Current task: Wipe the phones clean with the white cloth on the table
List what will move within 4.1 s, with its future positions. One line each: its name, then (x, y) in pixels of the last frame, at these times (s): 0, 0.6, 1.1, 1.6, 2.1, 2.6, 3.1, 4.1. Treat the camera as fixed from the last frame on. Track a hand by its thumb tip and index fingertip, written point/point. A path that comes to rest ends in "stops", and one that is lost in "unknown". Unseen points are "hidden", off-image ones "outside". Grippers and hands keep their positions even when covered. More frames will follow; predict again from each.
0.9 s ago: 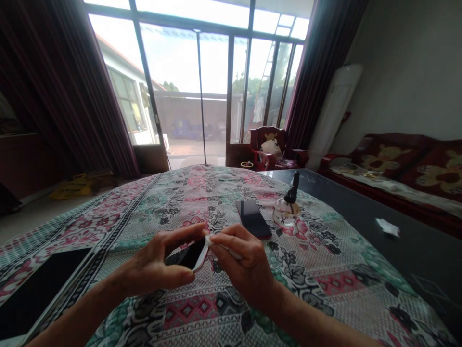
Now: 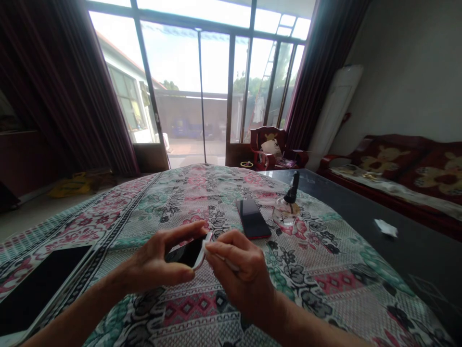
white smartphone: (184, 256) (185, 257) (187, 257) (178, 252) (161, 269) (159, 267) (159, 266) (156, 257)
white cloth: (222, 258) (225, 252) (229, 248) (215, 267) (166, 304) (175, 251) (180, 288) (185, 296)
left hand: (189, 271)/(205, 226) (188, 273)/(204, 226) (188, 272)/(204, 226) (189, 259)/(198, 215) (176, 246)/(185, 205) (174, 249)/(185, 207) (174, 250)/(186, 208) (169, 235)/(181, 204)
right hand: (212, 256)/(201, 248) (216, 248)/(206, 242) (219, 242)/(210, 238) (206, 248)/(198, 242) (189, 225)/(182, 219) (189, 229)/(182, 227) (192, 227)/(185, 228) (188, 233)/(180, 232)

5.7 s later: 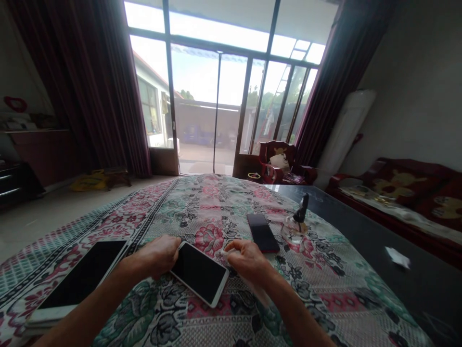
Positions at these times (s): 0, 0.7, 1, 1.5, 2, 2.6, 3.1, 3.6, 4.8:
white smartphone: (199, 273) (208, 268) (209, 268) (213, 248) (218, 241) (261, 224) (261, 228) stops
white cloth: (253, 282) (250, 316) (245, 316) stops
left hand: (180, 252)/(183, 253) (193, 248)/(200, 231) (193, 250)/(193, 230) (206, 243)/(206, 230) (210, 244)/(211, 230) (256, 225)/(256, 212) (259, 234)/(260, 219) (257, 238)/(261, 223) (100, 286)/(81, 256)
right hand: (231, 258)/(223, 256) (228, 284)/(232, 293) (224, 264)/(224, 272) (205, 275)/(222, 239) (214, 261)/(228, 233) (258, 238)/(268, 220) (257, 241)/(266, 226) (259, 247)/(267, 225) (142, 265)/(138, 238)

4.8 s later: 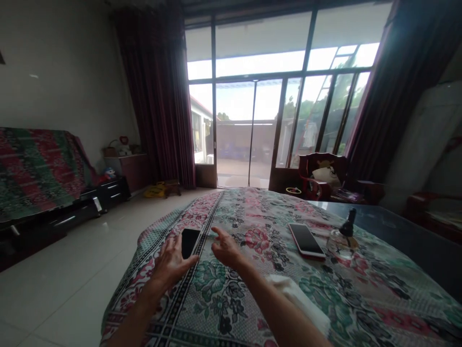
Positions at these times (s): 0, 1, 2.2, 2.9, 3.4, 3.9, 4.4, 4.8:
white cloth: (300, 300) (300, 300) (300, 300) (308, 292) (279, 265) (275, 267) (272, 251) (273, 256)
white smartphone: (188, 244) (195, 242) (270, 261) (268, 261) (266, 259) (267, 258) (271, 265) (271, 264)
left hand: (194, 254)/(182, 234) (196, 261)/(186, 239) (275, 284)/(261, 251) (275, 285)/(261, 253) (270, 284)/(258, 253) (271, 284)/(259, 254) (275, 290)/(265, 269) (272, 289)/(266, 273)
right hand: (216, 246)/(211, 228) (212, 231)/(209, 219) (293, 284)/(287, 273) (296, 261)/(294, 267) (283, 247)/(281, 246) (292, 272)/(273, 250) (278, 254)/(271, 236) (277, 259)/(269, 256)

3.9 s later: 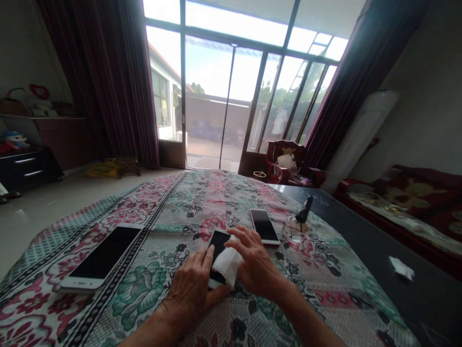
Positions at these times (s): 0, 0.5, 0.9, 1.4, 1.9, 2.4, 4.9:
white cloth: (227, 265) (227, 245) (227, 251) (221, 252) (215, 246) (214, 240) (221, 240)
white smartphone: (219, 255) (224, 264) stops
left hand: (221, 283)/(213, 248) (225, 290)/(218, 265) (221, 290)/(217, 271) (213, 291)/(213, 304) (213, 303)/(216, 302) (215, 303)/(216, 302) (212, 286)/(221, 291)
right hand: (246, 268)/(227, 245) (233, 248)/(228, 228) (232, 253)/(223, 250) (223, 252)/(216, 257) (217, 249)/(210, 253) (217, 238)/(211, 242) (227, 243)/(218, 243)

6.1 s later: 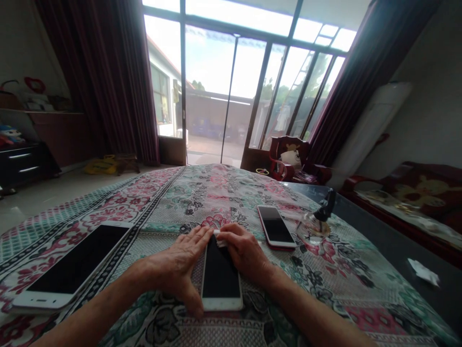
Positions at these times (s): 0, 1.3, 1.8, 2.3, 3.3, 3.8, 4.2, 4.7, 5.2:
white cloth: (219, 238) (214, 237) (207, 244) (209, 265) (208, 240) (209, 247) (211, 251) (211, 234) (210, 236)
left hand: (202, 314)/(213, 231) (202, 294)/(211, 228) (200, 292)/(209, 229) (201, 292)/(208, 229) stops
right hand: (229, 241)/(216, 239) (217, 237)/(214, 239) (209, 245)/(207, 247) (212, 264)/(212, 272) (210, 239)/(209, 242) (211, 247)/(210, 251) (213, 250)/(213, 255) (214, 234)/(214, 237) (214, 236)/(214, 240)

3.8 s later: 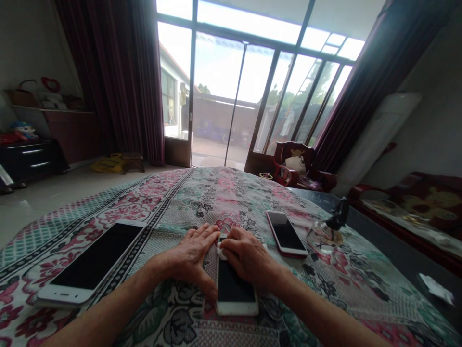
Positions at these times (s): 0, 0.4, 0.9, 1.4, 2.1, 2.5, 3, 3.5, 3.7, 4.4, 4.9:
white cloth: (222, 251) (224, 255) (222, 237) (222, 240) (240, 244) (224, 242) (241, 243) (232, 243) (243, 242) (240, 241) (247, 262)
right hand: (224, 250)/(222, 255) (226, 254)/(225, 259) (225, 238)/(225, 241) (225, 240)/(225, 244) (242, 243)/(244, 251) (226, 239)/(227, 245) (243, 241)/(244, 249) (234, 242)/(235, 248) (245, 241)/(245, 249) (242, 237)/(240, 243) (254, 261)/(246, 265)

